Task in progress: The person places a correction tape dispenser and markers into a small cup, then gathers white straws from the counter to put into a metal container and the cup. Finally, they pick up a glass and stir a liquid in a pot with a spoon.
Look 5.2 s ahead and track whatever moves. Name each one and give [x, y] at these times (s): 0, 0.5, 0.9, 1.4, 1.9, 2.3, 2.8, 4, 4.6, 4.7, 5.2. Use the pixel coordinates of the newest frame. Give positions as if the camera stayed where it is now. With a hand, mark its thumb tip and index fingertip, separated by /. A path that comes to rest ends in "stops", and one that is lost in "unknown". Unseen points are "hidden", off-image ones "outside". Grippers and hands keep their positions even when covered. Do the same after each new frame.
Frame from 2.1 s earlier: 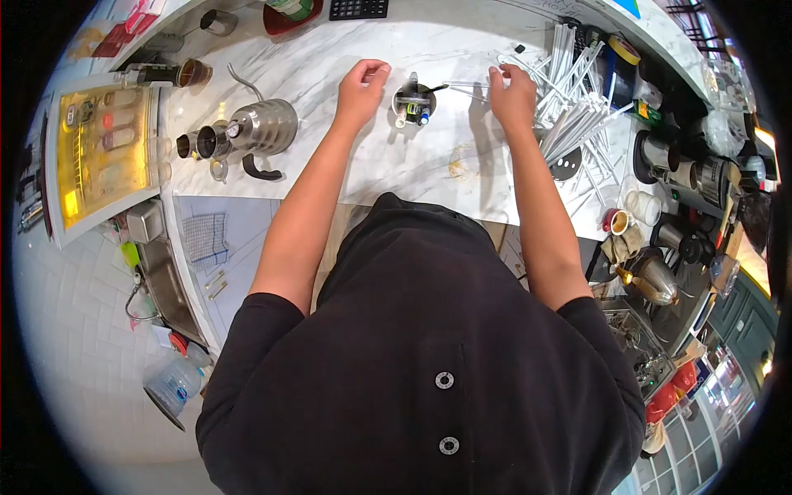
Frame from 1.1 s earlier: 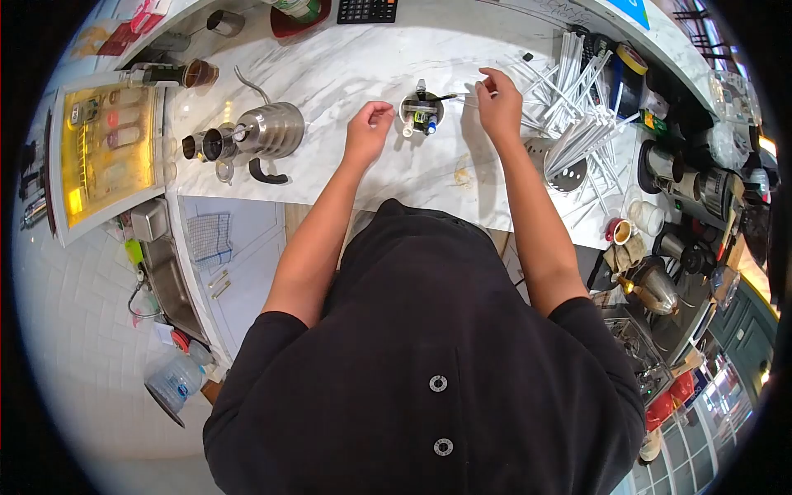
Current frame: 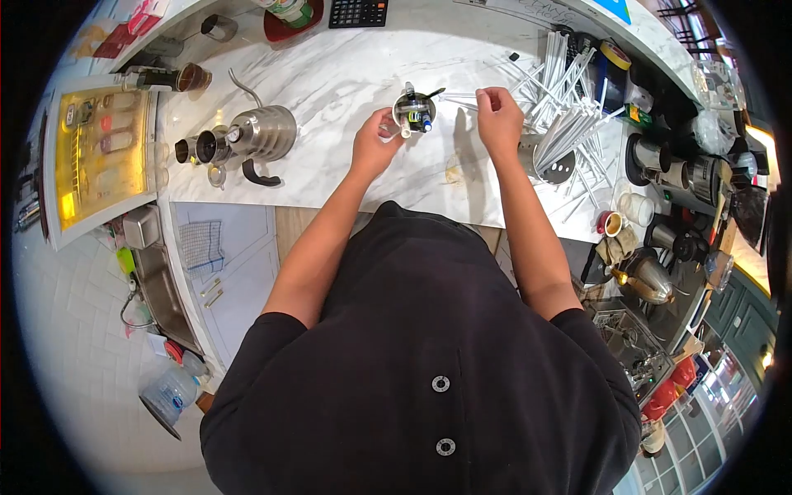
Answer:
small cup holding pens and markers: [413, 114] [423, 105] [422, 106] [422, 105] [422, 105] [422, 105] [422, 107] [488, 11] stops
small black cap-like item: [514, 57] [519, 55] [513, 58] [439, 109] hidden hidden hidden hidden hidden hidden hidden
left hand: [405, 137]/[395, 113] [419, 129]/[408, 103] [412, 132]/[405, 104] [413, 132]/[402, 109] [408, 142]/[396, 117] [407, 143]/[396, 119] [426, 133]/[407, 93] [497, 33]/[479, 10] [469, 110]/[456, 81] [466, 134]/[456, 107] [456, 170]/[455, 145]
right hand: [479, 92]/[483, 93] [514, 57]/[522, 51] [509, 61]/[515, 54] [441, 117]/[446, 104] [420, 126]/[421, 117] [422, 125]/[423, 121] [436, 160]/[443, 139] [488, 175]/[488, 165] [510, 192]/[508, 192] [530, 195]/[525, 195] [562, 174]/[570, 167]

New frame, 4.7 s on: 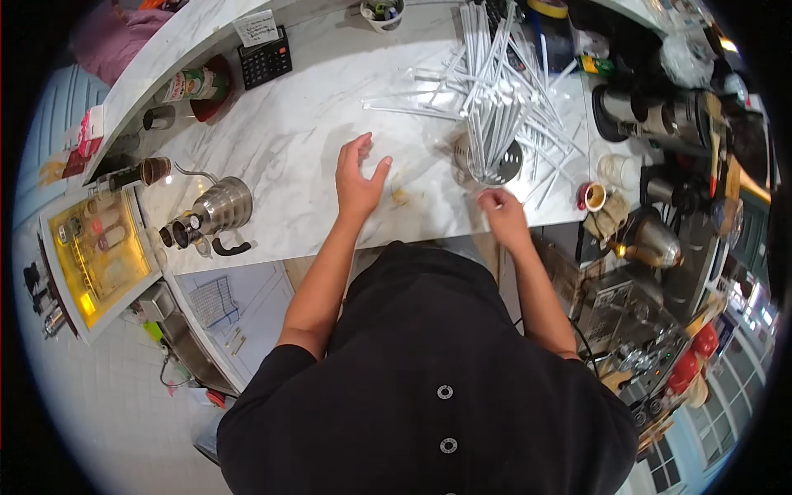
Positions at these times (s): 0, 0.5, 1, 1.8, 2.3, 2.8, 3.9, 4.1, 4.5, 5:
perforated metal straw container: [488, 158] [484, 155] [414, 147] [343, 201] stops
white wrapped straw: hidden hidden hidden [489, 182] [489, 182] [489, 182] [486, 182] [485, 198] [389, 288] [288, 268]
white wrapped straw: hidden hidden hidden hidden hidden hidden [558, 215] [566, 212] [558, 213] [353, 211]
left hand: [389, 160]/[371, 136] [388, 201]/[380, 176] [336, 229]/[326, 209] [324, 248]/[314, 231] [438, 235]/[437, 215] [462, 199]/[460, 194] [459, 206]/[456, 202] [463, 218]/[461, 214] [347, 304]/[323, 303] [251, 270]/[226, 261]
right hand: [482, 197]/[479, 198] [508, 167]/[520, 155] [435, 147]/[446, 133] [374, 219]/[390, 203] [520, 227]/[518, 211] [513, 212]/[511, 208] [575, 203]/[578, 196] [595, 199]/[596, 190] [578, 228]/[584, 218] [358, 219]/[359, 205]

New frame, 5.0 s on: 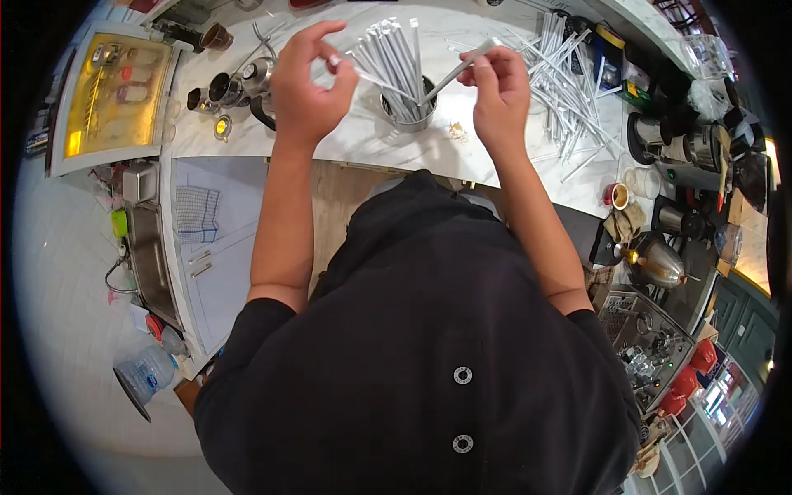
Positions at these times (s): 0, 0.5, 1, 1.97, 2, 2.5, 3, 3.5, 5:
white wrapped straw: [458, 71] [437, 61] [437, 61] [437, 61] [437, 61] [437, 61] hidden hidden hidden
white wrapped straw: [583, 163] [583, 163] [583, 163] [573, 152] [573, 150] [498, 119] [370, 87] hidden hidden
white wrapped straw: hidden hidden hidden [591, 149] [592, 148] [584, 118] [432, 64] hidden hidden
left hand: [341, 61]/[337, 27] [391, 59]/[370, 30] [420, 55]/[386, 23] [546, 148]/[546, 140] [547, 144]/[547, 135] [455, 110]/[454, 75] [371, 76]/[351, 42] [370, 46]/[339, 11] [534, 64]/[527, 64]
right hand: [477, 59]/[479, 52] [457, 68]/[467, 54] [506, 79]/[507, 67] [595, 151]/[597, 144] [600, 147]/[602, 141] [590, 113]/[596, 111] [427, 69]/[433, 64] [420, 39]/[432, 11] [580, 117]/[577, 111]

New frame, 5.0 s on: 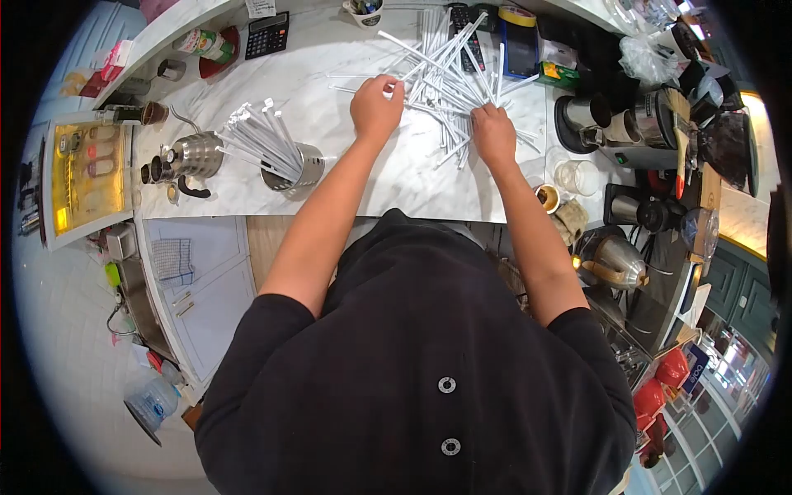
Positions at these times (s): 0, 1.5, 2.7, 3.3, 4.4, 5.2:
white wrapped straw: [413, 71] [235, 167] hidden hidden hidden hidden
white wrapped straw: [460, 145] [279, 149] hidden hidden hidden hidden
white wrapped straw: hidden hidden hidden [411, 90] [219, 192] hidden
white wrapped straw: hidden hidden hidden [457, 140] [252, 161] hidden
left hand: [401, 84]/[395, 86] [226, 160]/[211, 145] [344, 173]/[334, 142] [392, 94]/[388, 97] [214, 186]/[205, 185] [257, 181]/[214, 161]
right hand: [479, 121]/[476, 115] [271, 158]/[279, 144] [446, 148]/[437, 127] [456, 148]/[450, 137] [254, 154]/[256, 144] [348, 143]/[358, 130]

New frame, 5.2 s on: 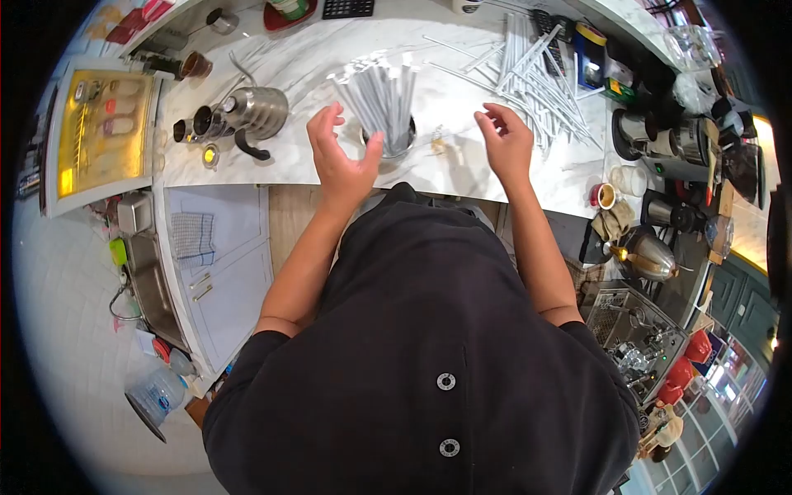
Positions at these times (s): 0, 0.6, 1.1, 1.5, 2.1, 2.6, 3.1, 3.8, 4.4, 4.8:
white wrapped straw: hidden [529, 59] [522, 54] [503, 102] [340, 131] [355, 101] hidden hidden hidden hidden
white wrapped straw: hidden [532, 108] [565, 85] [569, 92] [432, 112] [393, 101] hidden hidden hidden hidden
white wrapped straw: hidden hidden hidden hidden hidden hidden hidden [486, 63] [484, 96] [366, 142]
white wrapped straw: hidden hidden hidden hidden hidden hidden hidden [527, 105] [543, 103] [478, 114]
left hand: [381, 136]/[337, 102] [506, 93]/[493, 87] [501, 77]/[491, 77] [473, 104]/[463, 97] [326, 116]/[314, 116] [356, 94]/[351, 96] [432, 145]/[423, 131] [478, 80]/[470, 77] [473, 102]/[464, 103] [334, 139]/[319, 149]
right hand: [476, 117]/[484, 108] [540, 132]/[542, 122] [571, 115]/[576, 98] [601, 98]/[615, 84] [452, 92]/[478, 52] [397, 90]/[393, 75] [494, 106]/[500, 96] [523, 112]/[526, 111] [565, 100]/[566, 95] [500, 92]/[508, 78]

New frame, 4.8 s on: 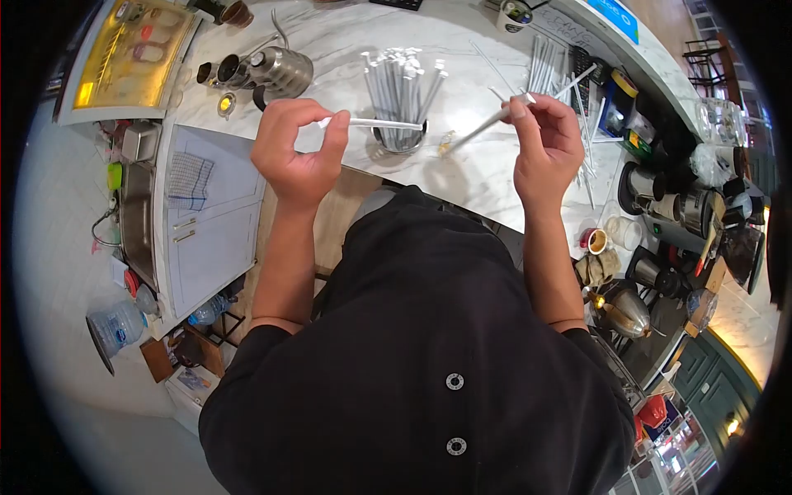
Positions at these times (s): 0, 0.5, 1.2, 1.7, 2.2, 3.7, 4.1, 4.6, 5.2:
white wrapped straw: [371, 123] [343, 107] hidden hidden hidden hidden hidden hidden hidden
white wrapped straw: [486, 124] [423, 103] [419, 98] hidden hidden hidden hidden hidden hidden
white wrapped straw: hidden hidden [520, 119] [520, 119] [522, 125] [335, 115] [336, 106] [381, 100] hidden
white wrapped straw: hidden hidden hidden hidden [562, 150] [412, 120] [401, 109] [420, 101] hidden
left hand: [342, 112]/[325, 118] [335, 82]/[319, 82] [375, 79]/[343, 51] [519, 133]/[514, 121] [528, 116]/[511, 112] [322, 104]/[306, 112] [328, 88]/[314, 91] [381, 103]/[370, 99] [514, 146]/[509, 130]
right hand: [513, 109]/[525, 97] [446, 77]/[459, 68] [411, 106]/[418, 97] [551, 158]/[558, 152] [557, 165]/[561, 162] [437, 107]/[445, 84] [408, 108]/[406, 86] [415, 107]/[432, 83] [539, 171]/[551, 165]

